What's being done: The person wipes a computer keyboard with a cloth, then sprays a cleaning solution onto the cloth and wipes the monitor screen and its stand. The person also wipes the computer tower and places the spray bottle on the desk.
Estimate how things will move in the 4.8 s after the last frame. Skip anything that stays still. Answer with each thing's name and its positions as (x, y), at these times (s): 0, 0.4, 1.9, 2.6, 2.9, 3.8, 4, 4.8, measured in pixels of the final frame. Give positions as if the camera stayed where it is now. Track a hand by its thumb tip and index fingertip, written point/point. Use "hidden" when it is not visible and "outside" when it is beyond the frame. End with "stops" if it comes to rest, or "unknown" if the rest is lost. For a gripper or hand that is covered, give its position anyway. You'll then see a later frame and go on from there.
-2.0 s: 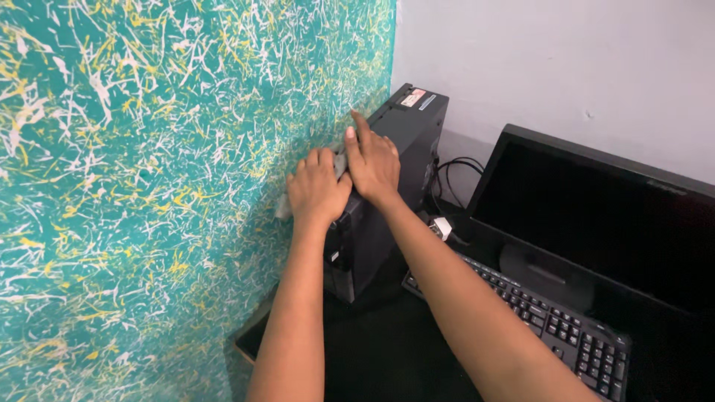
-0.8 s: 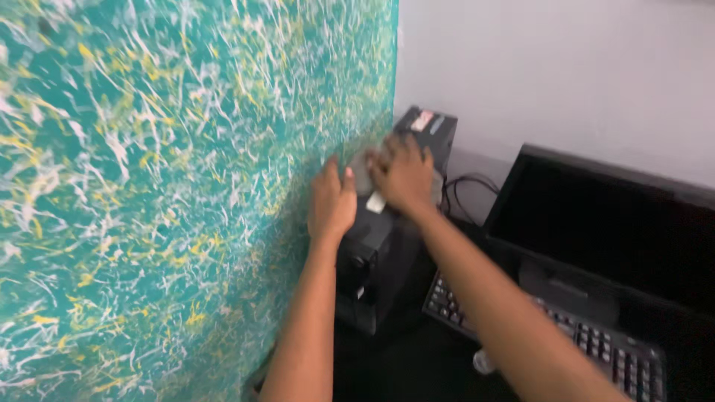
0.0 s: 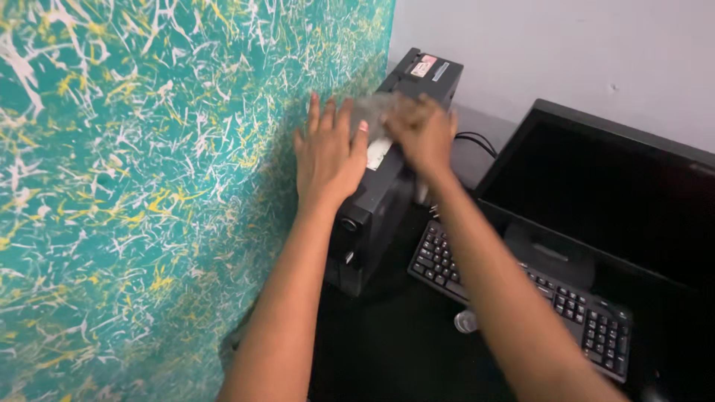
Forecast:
grey wiping cloth: (385, 115) (381, 115) (424, 190) (386, 107) (382, 110) (352, 138) (358, 137) (393, 132)
left hand: (365, 129)/(348, 102) (356, 119)/(347, 93) (385, 151)/(388, 127) (355, 96)/(331, 55) (412, 137)/(391, 116) (376, 143)/(387, 147) (358, 188)/(369, 185) (391, 77)/(385, 63)
right hand: (384, 122)/(395, 103) (377, 139)/(384, 120) (422, 178)/(399, 177) (419, 30)/(419, 33) (453, 53)/(445, 74) (405, 108)/(417, 89) (406, 94)/(426, 81) (467, 55)/(465, 43)

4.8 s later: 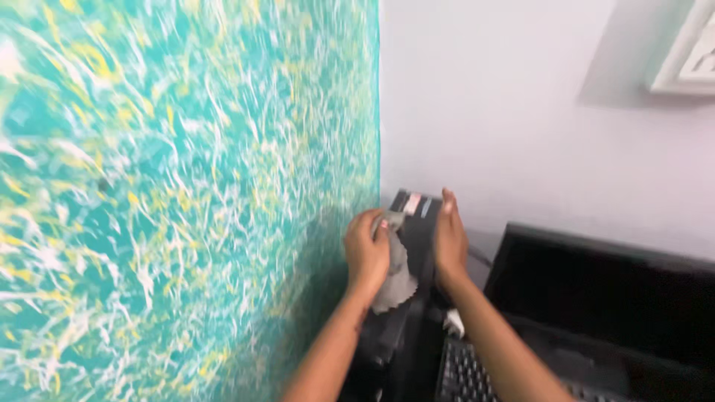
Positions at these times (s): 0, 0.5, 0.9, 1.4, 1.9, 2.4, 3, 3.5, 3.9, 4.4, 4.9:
grey wiping cloth: (394, 268) (385, 256) (399, 223) (388, 272) (410, 368) (426, 327) (515, 365) (508, 369) (565, 401) outside outside
left hand: (387, 226)/(381, 215) (357, 232)/(354, 235) (369, 247)/(366, 252) (373, 249)/(367, 249) (401, 262)/(396, 243) (404, 271)/(400, 252) (499, 297)/(496, 287) (482, 401)/(479, 368) outside/(481, 373) outside outside
right hand: (444, 209)/(440, 196) (379, 272)/(390, 248) (397, 213)/(404, 204) (392, 269)/(401, 250) (409, 343)/(421, 320) (428, 303)/(425, 288) (512, 363)/(511, 347) (512, 387)/(504, 376) outside outside outside

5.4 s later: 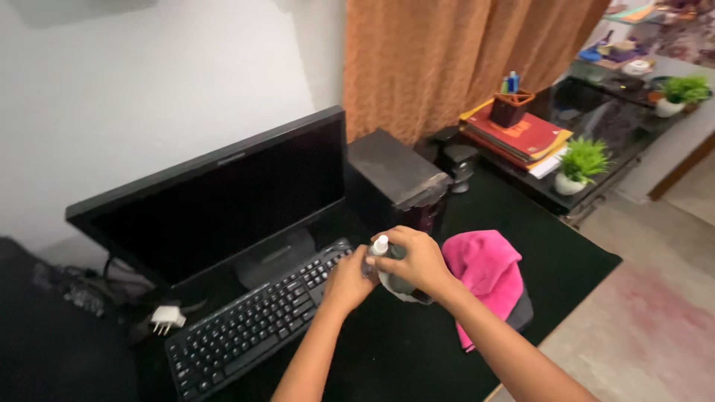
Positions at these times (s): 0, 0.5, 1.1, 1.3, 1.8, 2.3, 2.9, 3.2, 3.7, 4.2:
grey wiping cloth: (402, 285) (416, 260) (420, 256) (419, 261) (426, 266) (458, 269) (569, 243) (580, 234) (569, 225) (544, 201)
small clear spray bottle: (375, 257) (393, 225) (398, 224) (399, 228) (404, 236) (439, 240) (548, 213) (563, 200) (555, 190) (535, 175)
pink towel: (486, 277) (486, 277) (486, 277) (486, 277) (486, 277) (486, 277) (486, 277) (486, 277) (486, 277) (490, 250)
left hand: (378, 274)/(371, 255) (391, 240)/(393, 209) (394, 239)/(398, 213) (401, 240)/(401, 222) (400, 248)/(403, 230) (429, 252)/(429, 236) (508, 246)/(498, 218) (507, 239)/(496, 211) (509, 258)/(496, 217) (495, 241)/(488, 226)
right hand: (371, 261)/(375, 239) (386, 230)/(396, 213) (392, 231)/(400, 214) (394, 238)/(403, 222) (400, 245)/(405, 227) (432, 250)/(435, 231) (543, 210)/(545, 200) (554, 194)/(561, 186) (543, 188)/(554, 180) (523, 179)/(527, 174)

